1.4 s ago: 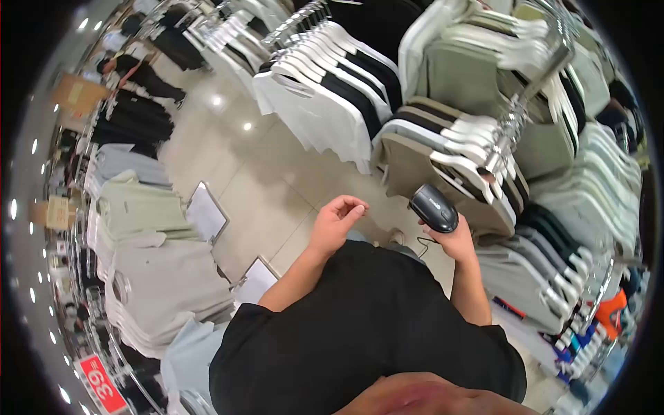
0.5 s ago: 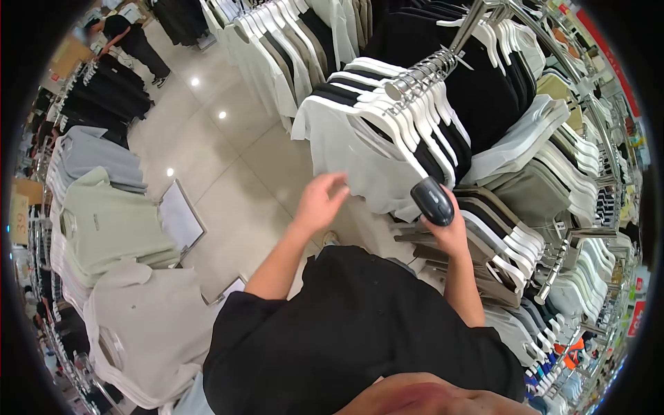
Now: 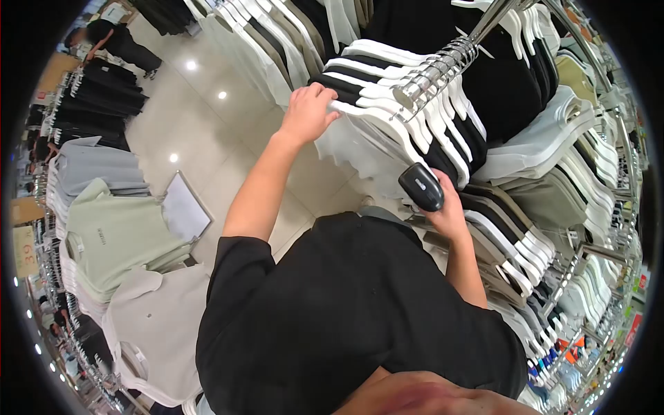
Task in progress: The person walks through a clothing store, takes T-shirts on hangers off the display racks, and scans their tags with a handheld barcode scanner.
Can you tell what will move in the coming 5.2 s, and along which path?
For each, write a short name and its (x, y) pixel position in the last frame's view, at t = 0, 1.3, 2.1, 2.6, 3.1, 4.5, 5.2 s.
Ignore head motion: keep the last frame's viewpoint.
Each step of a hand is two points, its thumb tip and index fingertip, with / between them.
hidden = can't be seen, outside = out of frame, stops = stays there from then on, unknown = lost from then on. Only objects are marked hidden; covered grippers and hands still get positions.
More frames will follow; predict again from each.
black handheld barcode scanner: (421, 187) (356, 219) (392, 348) (348, 319) (258, 263) (253, 265) (381, 313)
white T-shirt on a white hanger: (363, 145) (337, 177) (323, 214) (313, 192) (323, 199) (295, 199) (304, 168)
left hand: (336, 114)/(334, 99) (263, 120)/(267, 102) (215, 217)/(203, 204) (149, 195)/(139, 175) (121, 205)/(112, 179) (106, 180)/(106, 163) (112, 161)/(119, 143)
right hand: (422, 204)/(423, 180) (347, 218)/(358, 206) (371, 335)/(395, 328) (330, 324)/(345, 313) (265, 270)/(271, 265) (259, 280)/(258, 261) (352, 315)/(382, 294)

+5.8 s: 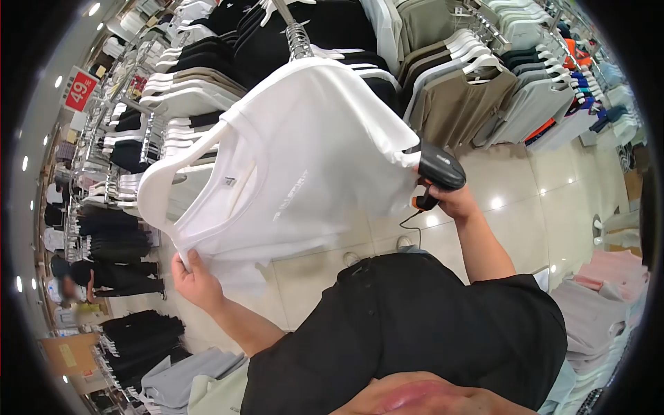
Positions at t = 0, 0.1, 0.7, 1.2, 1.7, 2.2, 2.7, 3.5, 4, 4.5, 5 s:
black handheld barcode scanner: (440, 168) (423, 184) (414, 140) (417, 112) (471, 58) (496, 53) (433, 145) (406, 150) (394, 152) (435, 146) (381, 203)
white T-shirt on a white hanger: (301, 182) (291, 182) (275, 182) (261, 189) (276, 182) (258, 184) (221, 176) (262, 129) (227, 173) (259, 169) (313, 240)
left hand: (190, 248)/(189, 248) (187, 247)/(187, 247) (155, 240)/(153, 240) (137, 232)/(136, 232) (131, 215)/(132, 213) (131, 208)/(134, 206) (123, 201)/(126, 199) (104, 253)/(115, 236) (156, 256)/(165, 246) (177, 244)/(185, 235) (238, 245)/(235, 245)
right hand: (428, 194)/(423, 160) (414, 209)/(408, 178) (410, 158)/(395, 142) (412, 136)/(406, 113) (466, 84)/(456, 59) (487, 78)/(478, 52) (417, 171)/(418, 149) (316, 191)/(316, 180) (398, 168)/(392, 161) (413, 149)/(415, 144) (374, 206)/(360, 185)

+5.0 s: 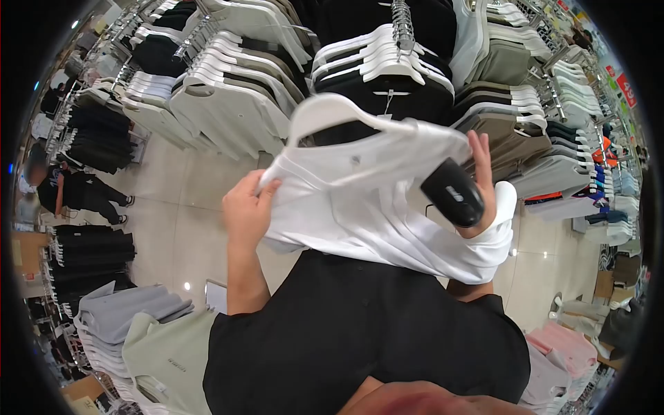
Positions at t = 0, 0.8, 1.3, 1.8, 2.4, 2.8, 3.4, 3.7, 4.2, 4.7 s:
black handheld barcode scanner: (453, 193) (467, 208) (480, 210) (479, 210) (481, 208) (485, 209) (481, 212) stops
white T-shirt on a white hanger: (373, 202) (390, 210) (403, 210) stops
left hand: (274, 177)/(266, 177) (313, 170)/(304, 159) (387, 195)/(386, 179) (400, 181)/(387, 173) (399, 182)/(393, 176) (397, 182)/(389, 172) (401, 181)/(394, 176) (395, 176)/(392, 170) stops
right hand: (444, 193)/(443, 169) (452, 216)/(459, 199) (462, 198)/(467, 196) (460, 203)/(465, 194) (461, 204)/(468, 191) (464, 203)/(472, 190) (461, 208)/(469, 194) (458, 207)/(467, 194) stops

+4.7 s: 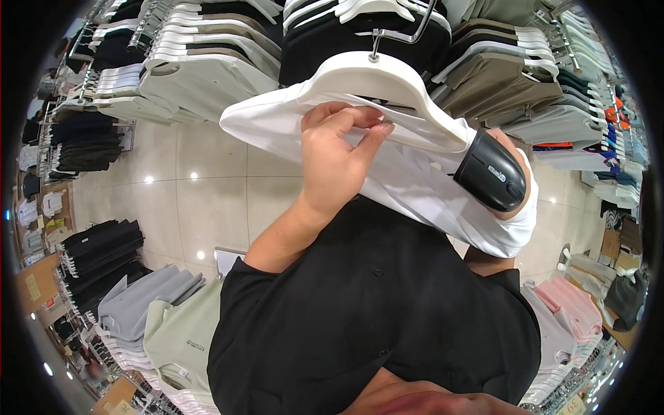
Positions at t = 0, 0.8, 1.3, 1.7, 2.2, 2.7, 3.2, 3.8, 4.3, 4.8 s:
left hand: (383, 128)/(376, 117) (385, 128)/(380, 114) (385, 132)/(393, 116) (385, 128)/(393, 116) (389, 129)/(397, 118) (396, 135)/(398, 126) (391, 137)/(398, 123) (389, 133)/(389, 128) (383, 133)/(385, 121) (316, 147)/(309, 130)
right hand: (463, 163)/(474, 148) (464, 166)/(474, 146) (464, 181)/(477, 126) (465, 174)/(475, 129) (466, 168)/(473, 139) (470, 171)/(474, 142) (469, 173)/(474, 144) (469, 176)/(473, 150) stops

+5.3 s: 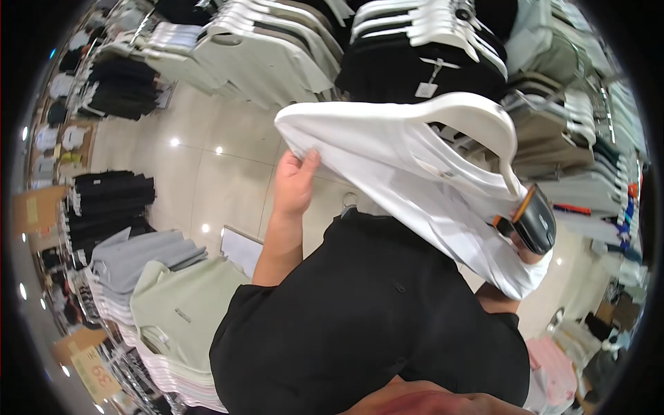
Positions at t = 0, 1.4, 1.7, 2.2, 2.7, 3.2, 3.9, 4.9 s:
black handheld barcode scanner: (533, 220) hidden hidden hidden hidden hidden (529, 212) (550, 226)
white T-shirt on a white hanger: (410, 187) (449, 165) (448, 167) (450, 168) (461, 173) (458, 165) (415, 189) (429, 215)
left hand: (313, 150)/(316, 134) (343, 106)/(347, 86) (354, 118)/(361, 104) (372, 146)/(378, 112) (402, 162)/(412, 122) (391, 157)/(397, 148) (358, 182)/(360, 186) (382, 192)/(383, 187)

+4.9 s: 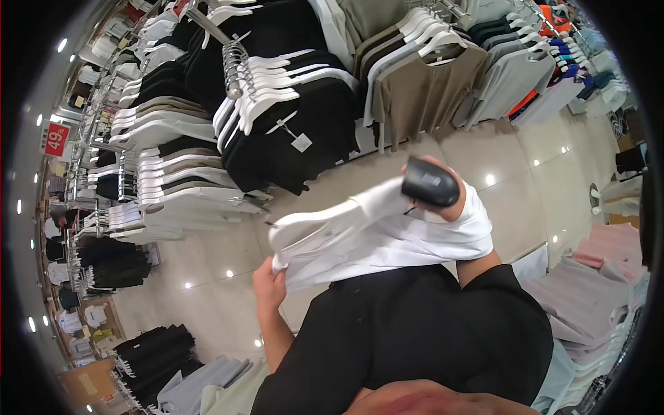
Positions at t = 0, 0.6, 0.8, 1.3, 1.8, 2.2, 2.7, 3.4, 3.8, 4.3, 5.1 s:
black handheld barcode scanner: (431, 183) (462, 235) (459, 195) (352, 129) (318, 118) (306, 139) (196, 244) (149, 266) (137, 269) (117, 286) (103, 261)
white T-shirt on a white hanger: (368, 241) (317, 181) (326, 200) (322, 178) (315, 164) (299, 146) (299, 146) (299, 146) hidden hidden hidden
left hand: (283, 265)/(281, 262) (242, 267)/(242, 264) (260, 249)/(255, 243) (250, 188)/(243, 187) (251, 154)/(246, 153) (228, 189)/(206, 182) (211, 304)/(206, 300) (166, 301)/(164, 300) (152, 299)/(152, 298) (133, 310)/(133, 308) (112, 289)/(112, 288)
right hand: (417, 203)/(411, 172) (469, 247)/(475, 244) (462, 211)/(465, 206) (366, 143)/(348, 124) (325, 133)/(323, 115) (305, 158)/(302, 139) (207, 261)/(205, 255) (155, 277)/(155, 271) (142, 276)/(141, 272) (121, 295)/(121, 289) (105, 269)/(103, 260)

